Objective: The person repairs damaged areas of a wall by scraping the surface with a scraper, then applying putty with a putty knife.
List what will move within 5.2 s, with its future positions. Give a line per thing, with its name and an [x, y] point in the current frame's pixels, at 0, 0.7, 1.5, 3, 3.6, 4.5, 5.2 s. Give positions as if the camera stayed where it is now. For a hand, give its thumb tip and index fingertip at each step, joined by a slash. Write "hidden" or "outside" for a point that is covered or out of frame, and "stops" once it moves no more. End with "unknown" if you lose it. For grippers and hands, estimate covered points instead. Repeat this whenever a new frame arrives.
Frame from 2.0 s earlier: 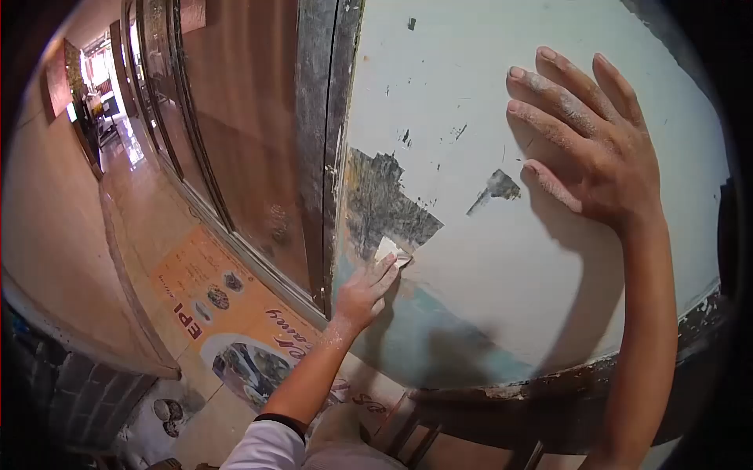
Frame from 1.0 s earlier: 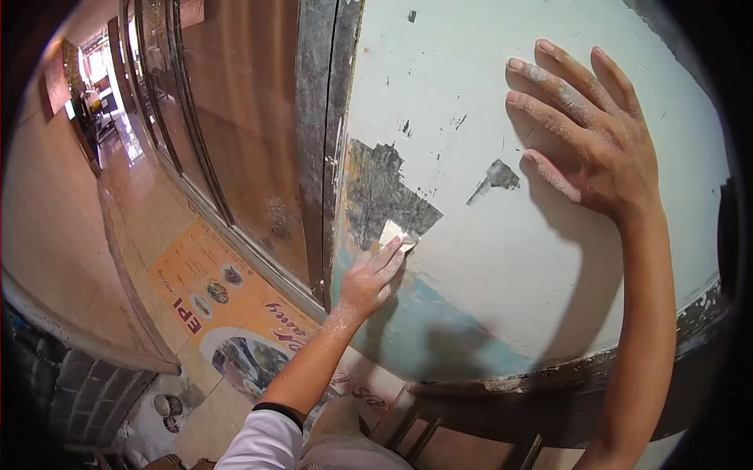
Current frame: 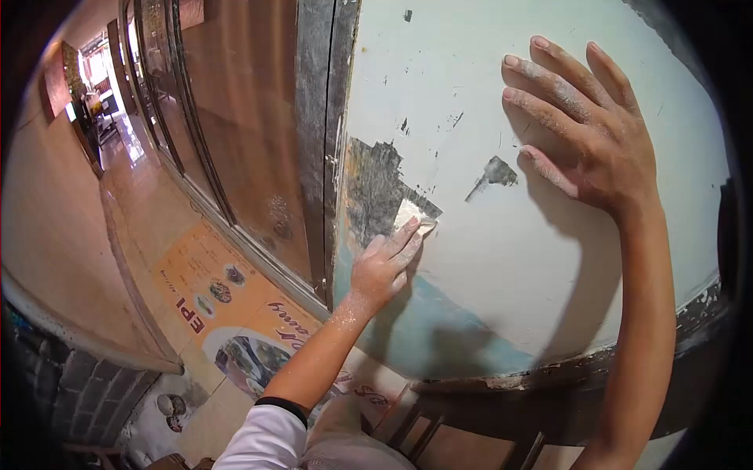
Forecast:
metal scraper with wooden handle: [411, 222] [412, 218] [397, 239] [388, 250] [389, 248] [395, 242] [411, 230]
left hand: [398, 265]/[420, 235] [400, 266]/[421, 231] [387, 279]/[406, 250] [378, 288]/[397, 260] [380, 283]/[398, 257] [386, 278]/[406, 251] [400, 270]/[421, 243]

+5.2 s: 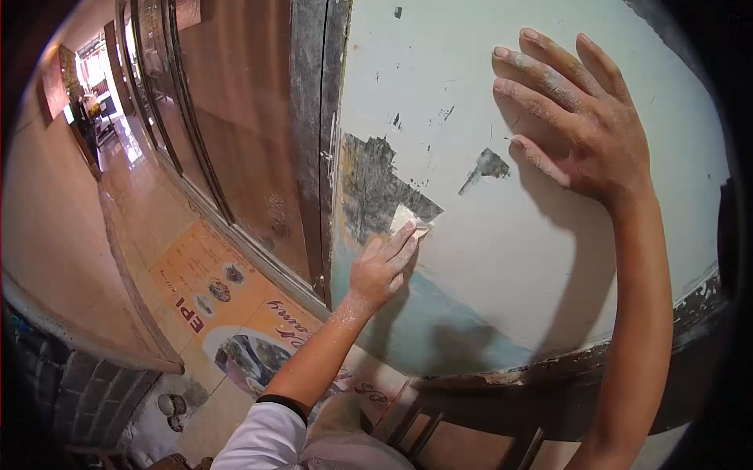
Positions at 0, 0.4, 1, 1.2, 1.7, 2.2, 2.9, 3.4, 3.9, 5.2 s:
metal scraper with wooden handle: [406, 226] [409, 222] [410, 219] [418, 212] [405, 222] [358, 192] [337, 147] [338, 145] [336, 142] [331, 135]
left hand: [396, 265]/[416, 237] [396, 267]/[416, 236] [399, 262]/[420, 229] [403, 264]/[425, 227] [394, 268]/[416, 233] [355, 238]/[367, 199] [326, 194]/[342, 156] [327, 191]/[342, 156] [321, 188]/[339, 153] [317, 183]/[335, 147]
right hand: [532, 137]/[502, 87] [534, 136]/[502, 84] [570, 184]/[557, 116] [571, 183]/[559, 120] [572, 183]/[565, 124] [582, 177]/[577, 123] [506, 63]/[482, 7] [509, 64]/[488, 12] [512, 64]/[487, 13] [476, 84]/[437, 22]

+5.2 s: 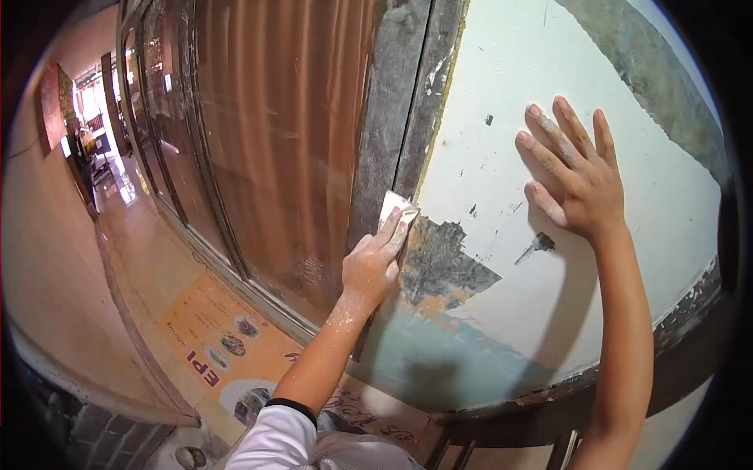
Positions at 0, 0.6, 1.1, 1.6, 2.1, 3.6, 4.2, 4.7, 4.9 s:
metal scraper with wooden handle: [397, 213] [395, 215] [396, 215] [401, 207] [401, 206] [409, 182] [422, 151] [395, 226] [404, 214]
left hand: [384, 257]/[402, 224] [387, 261]/[403, 227] [389, 261]/[403, 227] [391, 255]/[407, 220] [391, 254]/[406, 219] [398, 232]/[415, 194] [407, 207]/[429, 165] [389, 266]/[404, 235] [396, 257]/[412, 224]

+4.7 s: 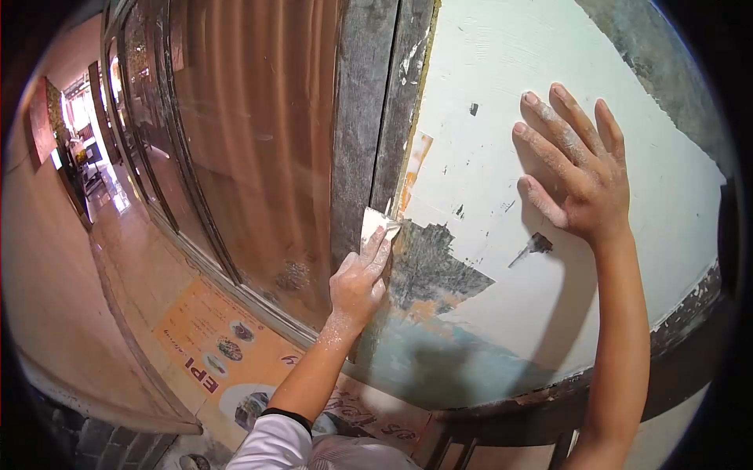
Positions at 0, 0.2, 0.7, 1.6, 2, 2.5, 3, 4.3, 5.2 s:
metal scraper with wooden handle: [378, 229] [386, 217] [381, 222] [390, 198] [397, 175] [402, 161] [397, 167] [401, 180] [400, 175]
left hand: [373, 272]/[388, 238] [380, 263]/[395, 227] [372, 266]/[390, 231] [382, 246]/[401, 209] [385, 230]/[404, 190] [392, 216]/[415, 173] [386, 224]/[406, 182] [389, 234]/[411, 193] [388, 231]/[407, 192]

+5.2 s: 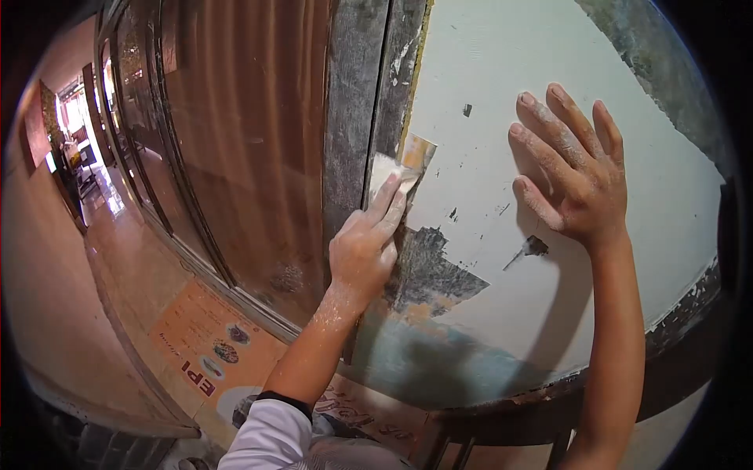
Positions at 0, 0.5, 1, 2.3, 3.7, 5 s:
metal scraper with wooden handle: [392, 177] [390, 205] [401, 167] [390, 206] [413, 150] [413, 162]
left hand: [380, 235]/[399, 195] [384, 253]/[402, 218] [387, 227]/[409, 187] [385, 255]/[402, 218] [402, 215]/[425, 167] [404, 224]/[428, 180]

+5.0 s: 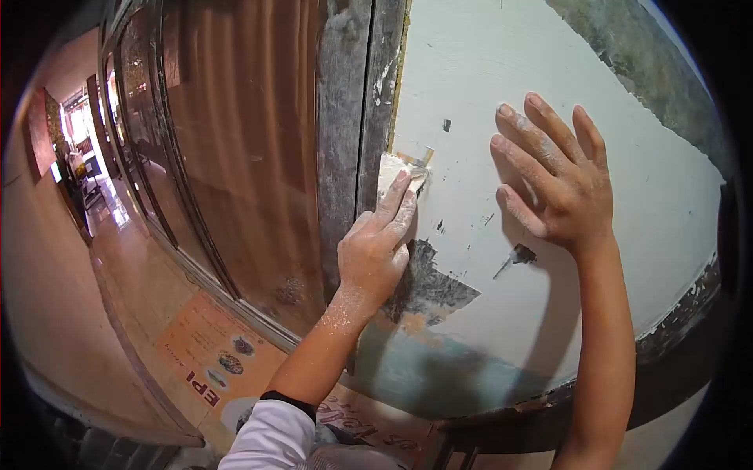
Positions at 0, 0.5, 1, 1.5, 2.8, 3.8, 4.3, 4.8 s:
metal scraper with wooden handle: [400, 177] [407, 166] [393, 215] [538, 227] hidden hidden hidden hidden
left hand: [393, 237]/[414, 194] [402, 227]/[421, 182] [401, 240]/[396, 199] [462, 236]/[455, 200] unknown
right hand: [513, 185]/[500, 143] [513, 187]/[502, 143] [487, 209]/[493, 181] [535, 273]/[554, 216] unknown

